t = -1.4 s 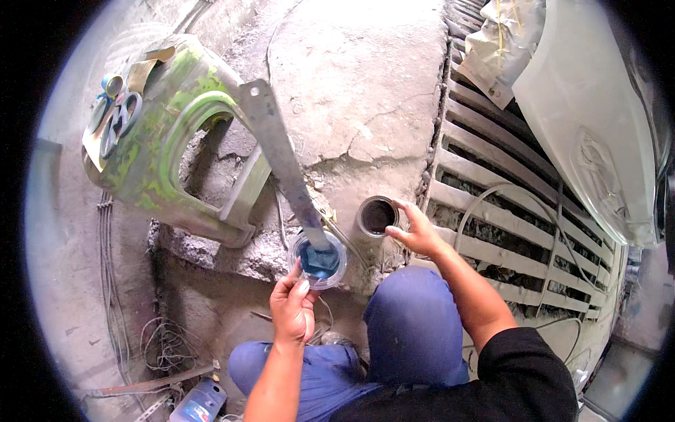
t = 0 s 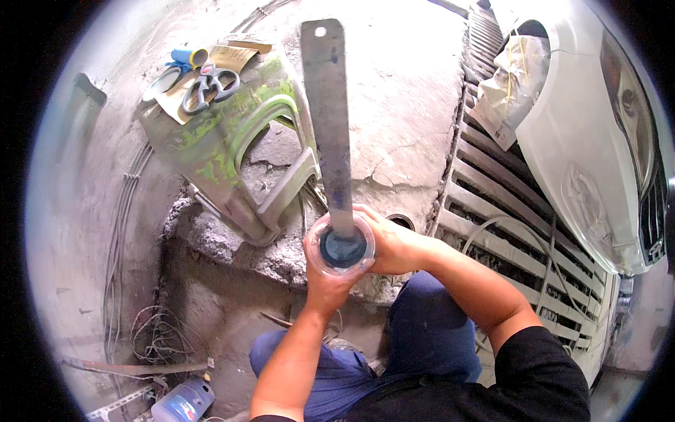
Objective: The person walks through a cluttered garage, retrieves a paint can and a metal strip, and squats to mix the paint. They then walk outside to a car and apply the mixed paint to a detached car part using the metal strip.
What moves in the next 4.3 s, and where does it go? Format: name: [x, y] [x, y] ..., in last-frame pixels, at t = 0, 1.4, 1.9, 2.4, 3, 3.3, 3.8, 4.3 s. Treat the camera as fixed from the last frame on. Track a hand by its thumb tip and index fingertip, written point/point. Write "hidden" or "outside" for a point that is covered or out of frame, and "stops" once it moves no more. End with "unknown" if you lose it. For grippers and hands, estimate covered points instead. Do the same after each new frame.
clear plastic cup of blue paint: [341, 246] [291, 234] [292, 229] [295, 226] [301, 222] [305, 221] stops
long flat metal mixing strip: [332, 142] [385, 179] [399, 156] [403, 157] [400, 164] [388, 190] [411, 183] [389, 191]
left hand: [374, 262]/[327, 221] [319, 241]/[273, 221] [320, 240]/[272, 215] [321, 236]/[279, 213] [329, 231]/[286, 209] stops
right hand: [361, 265]/[337, 219] [433, 150]/[433, 154] [451, 128]/[450, 131] [453, 131]/[452, 134] [449, 142]/[449, 140] [436, 165]/[428, 157] [452, 172]/[445, 165] [433, 176]/[425, 170]

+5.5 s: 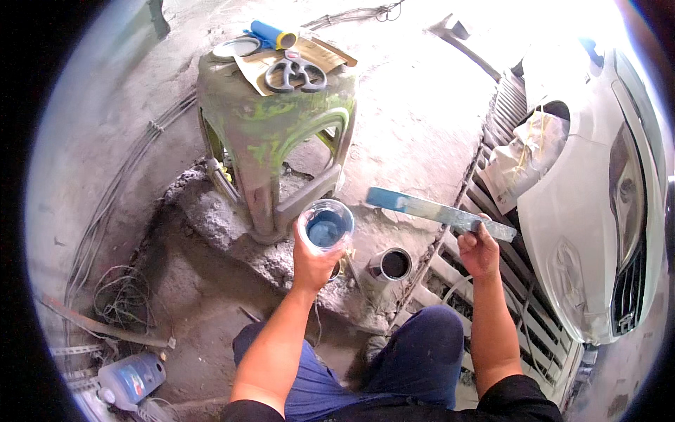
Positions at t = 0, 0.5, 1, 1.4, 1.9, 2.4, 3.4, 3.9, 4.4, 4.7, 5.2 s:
clear plastic cup of blue paint: [325, 226] [328, 227] [324, 227] [330, 227] [331, 228] [335, 228] [328, 224] [329, 230] [329, 235] [333, 235] [345, 243]
long flat metal mixing strip: [441, 213] [401, 230] [419, 233] [403, 232] [415, 225] [407, 231] [443, 232] [446, 271] [438, 276] [441, 285] [445, 290]
right hand: [481, 228]/[478, 215] [450, 234]/[446, 223] [461, 242]/[458, 228] [452, 235]/[448, 223] [467, 232]/[462, 217] [449, 233]/[448, 221] [479, 246]/[477, 234] [450, 274]/[452, 266] [448, 279]/[449, 273] [459, 294]/[459, 286] [465, 303]/[464, 295]

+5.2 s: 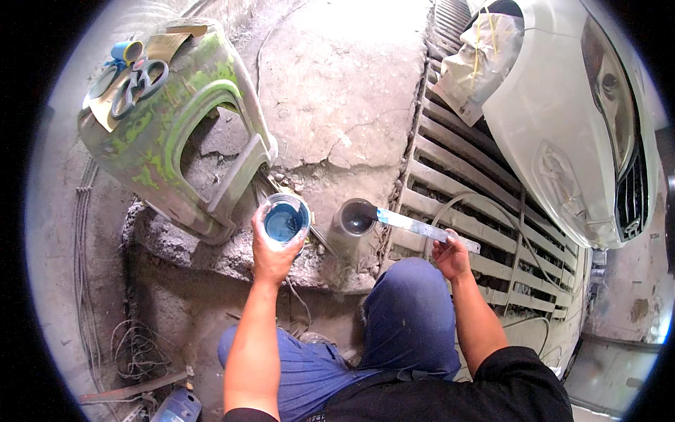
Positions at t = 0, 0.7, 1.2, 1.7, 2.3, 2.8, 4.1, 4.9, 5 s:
clear plastic cup of blue paint: [284, 220] [343, 213] [330, 213] [319, 229] [319, 235] [316, 238] [309, 236] stops
long flat metal mixing strip: [424, 229] [433, 209] [416, 238] [410, 252] [386, 279] [381, 250] [386, 215] [361, 290] [383, 247]
left hand: [303, 233]/[270, 204] [353, 227]/[332, 193] [341, 230]/[317, 195] [333, 250]/[310, 208] [328, 258]/[312, 213] [325, 261]/[310, 214] [317, 257]/[300, 214] stops
right hand: [451, 238]/[448, 229] [471, 213]/[468, 199] [443, 260]/[435, 249] [415, 268]/[395, 254] [383, 283]/[357, 269] [379, 272]/[356, 253] [378, 245]/[362, 230] [362, 294]/[344, 277] [389, 265]/[371, 248]

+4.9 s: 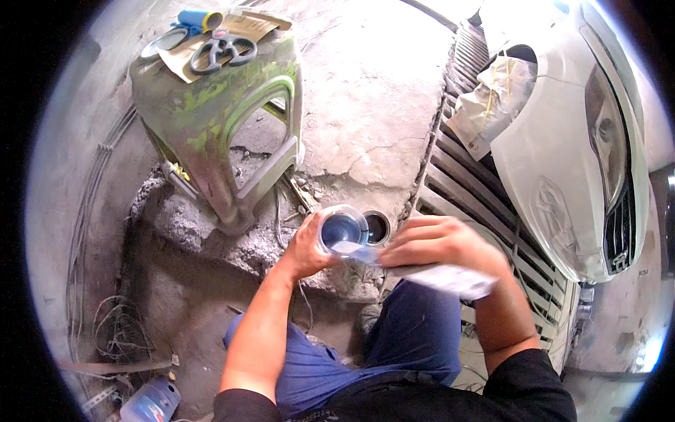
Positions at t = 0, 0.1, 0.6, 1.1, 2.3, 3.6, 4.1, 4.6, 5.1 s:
clear plastic cup of blue paint: [343, 231] [340, 232] [344, 231] [341, 233] [342, 230] [321, 221] [322, 228] stops
long flat metal mixing strip: [406, 268] [430, 232] [404, 255] [429, 228] [426, 210] [404, 203] [402, 209] [402, 200] [423, 181]
left hand: [351, 254]/[341, 210] [349, 254]/[339, 211] [345, 252]/[339, 209] [347, 258]/[340, 213] [348, 250]/[338, 207] [332, 244]/[300, 197] [336, 248]/[307, 201] stops
right hand: [406, 272]/[393, 256] [432, 247]/[421, 232] [408, 263]/[396, 244] [438, 247]/[431, 232] [420, 232]/[412, 221] [464, 191]/[458, 195] [458, 198]/[454, 198] [453, 183]/[448, 188] [477, 164]/[471, 167]

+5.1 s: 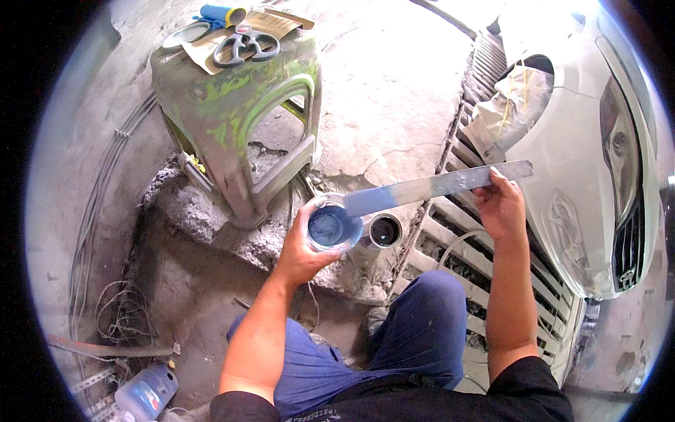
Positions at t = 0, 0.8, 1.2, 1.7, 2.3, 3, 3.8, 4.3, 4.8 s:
clear plastic cup of blue paint: [332, 225] [336, 225] [341, 226] [344, 228] [343, 228] [348, 234] [349, 235] [352, 235] [341, 227]
long flat metal mixing strip: [438, 186] [416, 196] [428, 188] [435, 184] [419, 203] [416, 211] [412, 216] [407, 218] [454, 222]
left hand: [344, 251]/[325, 202] [348, 251]/[332, 204] [354, 252]/[338, 205] [357, 253]/[343, 205] [357, 256]/[341, 206] [356, 261]/[345, 210] [358, 262]/[349, 210] [360, 262]/[350, 211] [352, 250]/[341, 204]
right hand: [492, 171]/[486, 174] [464, 179]/[462, 182] [481, 167]/[477, 171] [489, 165]/[484, 165] [469, 199]/[468, 192] [461, 199]/[453, 189] [456, 201]/[448, 192] [455, 208]/[446, 198] [488, 230]/[485, 220]

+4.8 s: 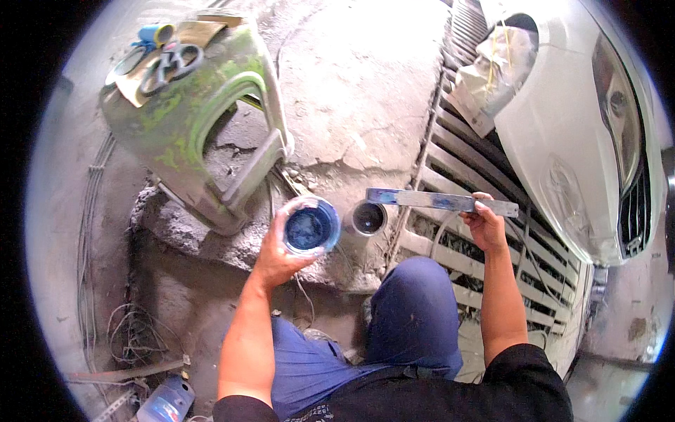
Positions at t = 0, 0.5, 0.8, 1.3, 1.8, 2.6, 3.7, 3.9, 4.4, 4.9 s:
clear plastic cup of blue paint: [308, 227] [298, 225] [301, 225] [302, 227] [305, 226] [308, 227] [313, 230] [323, 230] [339, 225] [320, 231]
long flat metal mixing strip: [441, 202] [428, 217] [423, 221] [424, 230] [429, 234] [427, 239] [433, 239] [436, 233] [427, 212] [228, 181]
left hand: [323, 250]/[305, 202] [314, 248]/[292, 203] [315, 248]/[295, 204] [317, 249]/[296, 205] [319, 249]/[299, 205] [320, 250]/[302, 209] [323, 252]/[307, 211] [334, 251]/[319, 209] [350, 246]/[332, 202] [335, 252]/[311, 207]
right hand: [479, 207]/[475, 196] [437, 216]/[436, 209] [430, 219]/[429, 213] [447, 232]/[443, 226] [451, 239]/[450, 231] [452, 249]/[449, 242] [464, 255]/[461, 248] [467, 246]/[464, 238] [472, 207]/[465, 193] [313, 147]/[299, 130]

